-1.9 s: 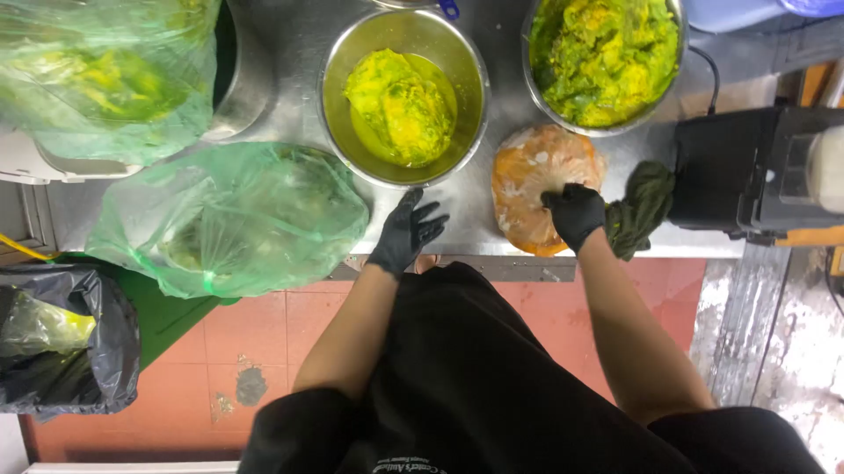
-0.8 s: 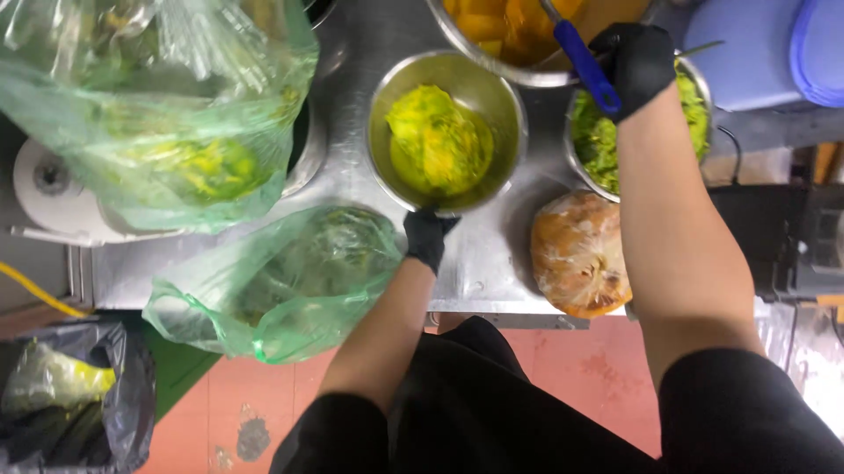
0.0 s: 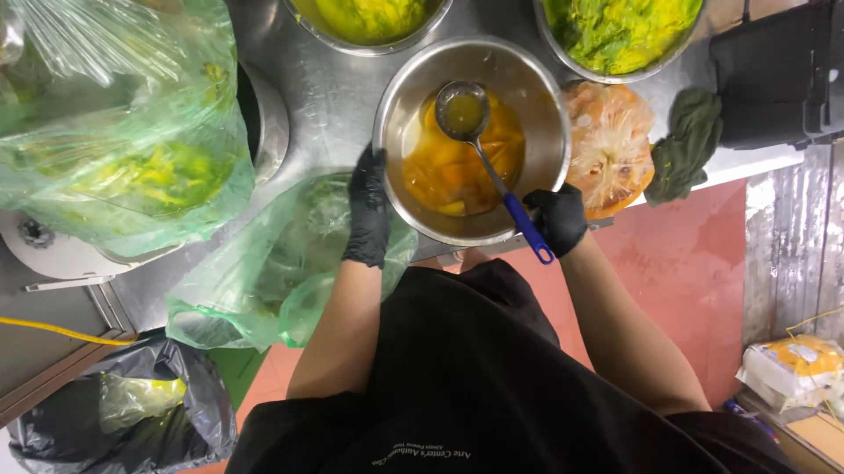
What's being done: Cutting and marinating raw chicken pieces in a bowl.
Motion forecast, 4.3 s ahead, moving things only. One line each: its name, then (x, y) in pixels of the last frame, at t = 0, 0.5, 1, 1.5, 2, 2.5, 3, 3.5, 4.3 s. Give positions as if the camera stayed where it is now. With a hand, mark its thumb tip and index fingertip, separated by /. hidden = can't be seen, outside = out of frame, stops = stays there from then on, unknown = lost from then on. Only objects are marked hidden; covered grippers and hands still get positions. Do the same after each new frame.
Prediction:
steel bowl of orange pieces: (472, 142) (461, 141) (443, 200) stops
ladle with blue handle: (501, 188) (478, 179) (459, 232) stops
clear plastic bag: (608, 147) (608, 147) (652, 153) (647, 164) (594, 157) (590, 217) (605, 223) (737, 275) (698, 274)
frozen block of orange pieces: (608, 147) (608, 147) (636, 152) (611, 168) (579, 185) (579, 185) (579, 185) (660, 241) (636, 237)
black-handled kitchen knife: hidden hidden hidden hidden hidden outside (843, 125) (798, 326) (647, 289)
left hand: (378, 154)/(376, 138) (401, 172)/(384, 152) (561, 197)/(561, 189) (607, 198)/(601, 198) (603, 175)/(599, 184) (614, 212)/(605, 211) (621, 219)/(610, 207) (642, 241)/(643, 230) (601, 264)/(608, 253)
right hand: (534, 206)/(529, 201) (590, 184)/(590, 178) (610, 178)/(618, 172) (623, 127)/(615, 118) outside outside outside (748, 383)/(735, 364) (645, 316)/(639, 291)

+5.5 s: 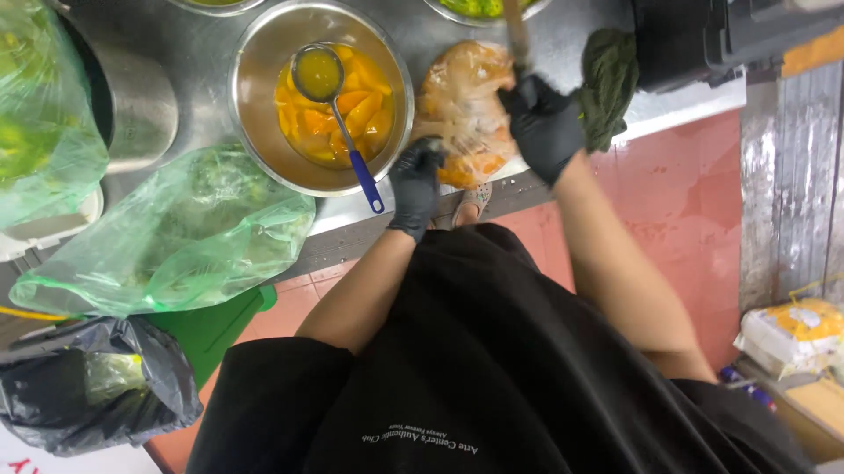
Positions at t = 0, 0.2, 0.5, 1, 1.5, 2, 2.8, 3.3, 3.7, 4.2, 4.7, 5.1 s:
clear plastic bag: (467, 112) (494, 112) (499, 105) (486, 119) (500, 117) (481, 110) (453, 114) (458, 120) (453, 118) (445, 117) (467, 108) (481, 128)
frozen block of orange pieces: (467, 112) (495, 109) (495, 109) (487, 118) (497, 119) (475, 119) (450, 117) (454, 124) (448, 121) (439, 120) (460, 113) (476, 131)
black-handled kitchen knife: (517, 46) (626, 54) (596, 58) (512, 93) stops
left hand: (439, 155)/(442, 143) (442, 156)/(441, 148) (473, 189)/(477, 170) (475, 151)/(467, 157) (446, 139)/(444, 156) (430, 130)/(419, 119) (450, 183)/(441, 170) (452, 183)/(436, 174) (453, 187)/(445, 170) (447, 184)/(431, 171) (446, 184)/(429, 172) (444, 195)/(425, 182)
right hand: (504, 99)/(509, 88) (599, 89)/(600, 85) (585, 108)/(591, 100) (509, 89)/(505, 73) (569, 39)/(565, 41) (469, 178)/(461, 152) (467, 186)/(470, 184) (467, 210)/(472, 202) (464, 173)/(438, 154) (468, 173)/(459, 164) (449, 154)/(453, 141) (456, 190)/(456, 144)

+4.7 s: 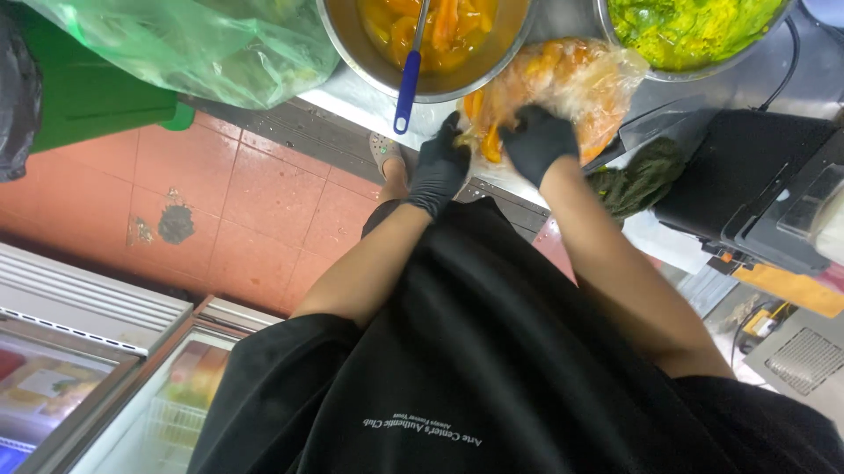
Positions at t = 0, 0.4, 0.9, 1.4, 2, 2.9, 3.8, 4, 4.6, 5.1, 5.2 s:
clear plastic bag: (554, 103) (544, 131) (545, 128) (545, 133) (550, 138) (559, 146) (552, 145) (547, 147) (547, 181) (463, 138) (441, 127)
frozen block of orange pieces: (554, 103) (548, 133) (547, 126) (547, 126) (552, 135) (558, 142) (553, 143) (547, 147) (548, 182) (467, 139) (444, 127)
frosty orange slice: hidden hidden (490, 138) (419, 22) outside stops
left hand: (466, 147)/(462, 120) (454, 154)/(450, 125) (445, 163)/(453, 118) (452, 155)/(453, 150) (492, 154)/(490, 143) (499, 162)/(498, 145) (478, 165)/(466, 133) (483, 154)/(478, 129) (469, 195)/(463, 153) (372, 169)/(394, 154) (356, 163)/(384, 147)
right hand: (499, 126)/(512, 117) (468, 161)/(509, 122) (468, 133)/(502, 121) (473, 93)/(479, 76) (533, 147)/(595, 121) (552, 149)/(613, 114) (628, 156)/(632, 147) (633, 165)/(632, 159) (655, 179)/(631, 156) (581, 101)/(576, 98) (547, 84)/(542, 81)

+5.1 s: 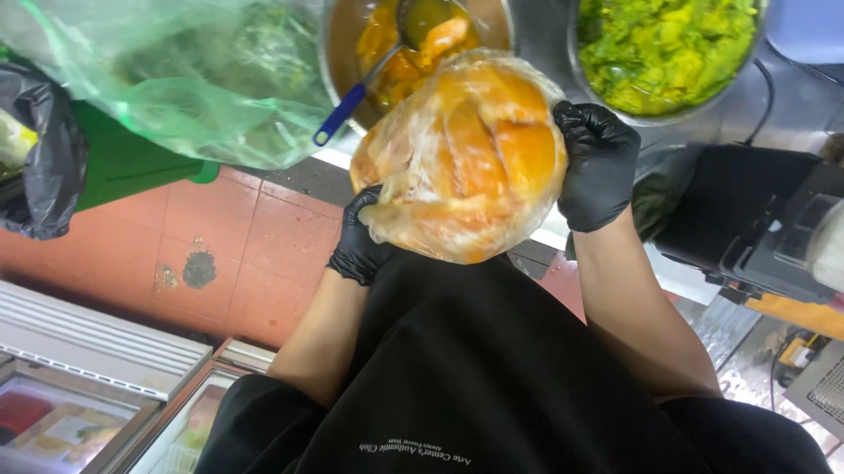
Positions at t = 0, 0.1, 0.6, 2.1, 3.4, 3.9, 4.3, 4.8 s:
clear plastic bag: (459, 158) (438, 148) (357, 113) (364, 83) (445, 38) outside outside outside
frozen block of orange pieces: (462, 158) (442, 148) (368, 104) (385, 41) (442, 30) (416, 7) outside outside
left hand: (379, 190)/(399, 178) (364, 184)/(390, 171) (311, 149)/(332, 131) (297, 93)/(329, 83) (447, 65)/outside outside outside outside
right hand: (559, 119)/(554, 117) (526, 105)/(522, 103) (413, 79)/(410, 53) (415, 74)/(413, 40) (373, 84)/(360, 67) (422, 42)/outside outside outside

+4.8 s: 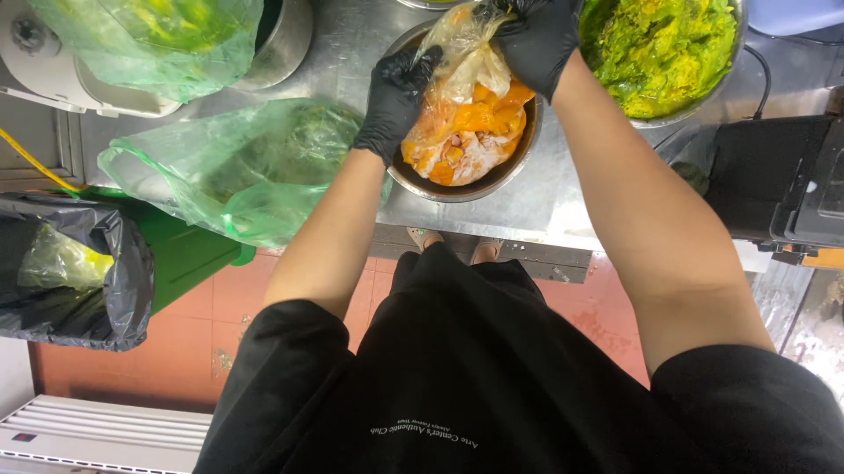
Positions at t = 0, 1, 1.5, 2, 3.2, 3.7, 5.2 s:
steel bowl of orange pieces: (455, 112) (455, 112) (455, 112) (455, 112) (455, 112) (458, 130) (452, 133)
ladle with blue handle: (370, 79) (370, 79) (370, 79) (370, 79) (370, 79) (370, 79) (461, 101)
clear plastic bag: (464, 55) (533, 29) (543, 92) (417, 156) hidden hidden hidden
frozen block of orange pieces: (464, 122) (464, 122) (464, 122) (464, 122) (423, 151) (442, 130) (442, 130)
left hand: (435, 60)/(437, 60) (404, 97)/(409, 77) (482, 120)/(515, 103) (452, 192)/(408, 176) (310, 205)/(302, 179) (383, 155)/(367, 139) (372, 152)/(361, 137)
right hand: (494, 23)/(487, 4) (580, 30)/outside (592, 101)/(568, 90) (464, 215)/(447, 197) (393, 188)/(388, 148) (404, 90)/(393, 56) (472, 148)/(460, 141)

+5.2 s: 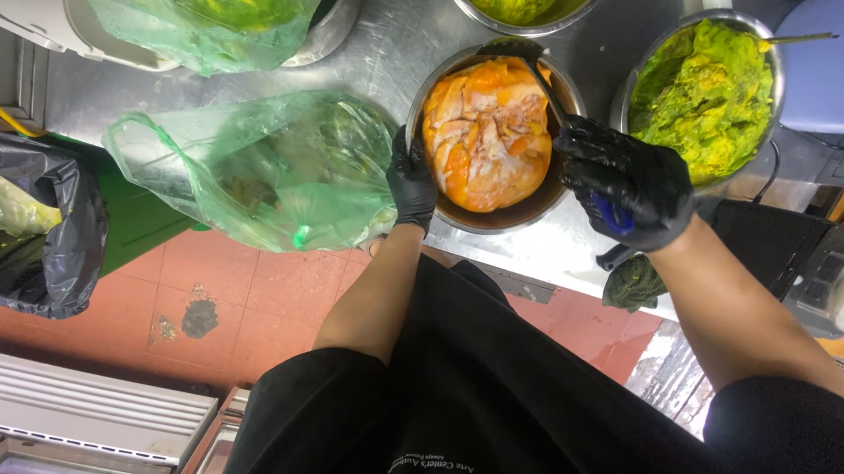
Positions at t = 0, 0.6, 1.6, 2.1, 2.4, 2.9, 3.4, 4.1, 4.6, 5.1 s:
steel bowl of orange pieces: (496, 138) (499, 129) (481, 142) (481, 142) (481, 142) (481, 142) (481, 142) (481, 142) (513, 130) (507, 130)
ladle with blue handle: (561, 118) (606, 161) (589, 129) (589, 129) (589, 129) (589, 129) (589, 129) (589, 129) (589, 129) hidden
frozen block of orange pieces: (487, 134) (487, 134) (483, 135) (485, 132) (483, 137) (484, 134) (496, 134) (510, 125) (526, 127) (492, 116)
left hand: (417, 141)/(408, 123) (432, 156)/(407, 132) (457, 196)/(461, 129) (480, 194)/(470, 142) (476, 183)/(462, 134) (466, 114)/(448, 64) (487, 106)/(467, 56) (529, 97)/(510, 48) (571, 163)/(597, 126) (499, 145)/(478, 77)
right hand: (566, 172)/(564, 164) (612, 193)/(621, 184) (478, 189)/(511, 149) (482, 180)/(513, 139) (490, 177)/(514, 136) (491, 149)/(539, 115) (496, 151)/(550, 115) (502, 153)/(562, 127) (548, 167)/(590, 140) (510, 132)/(558, 77)

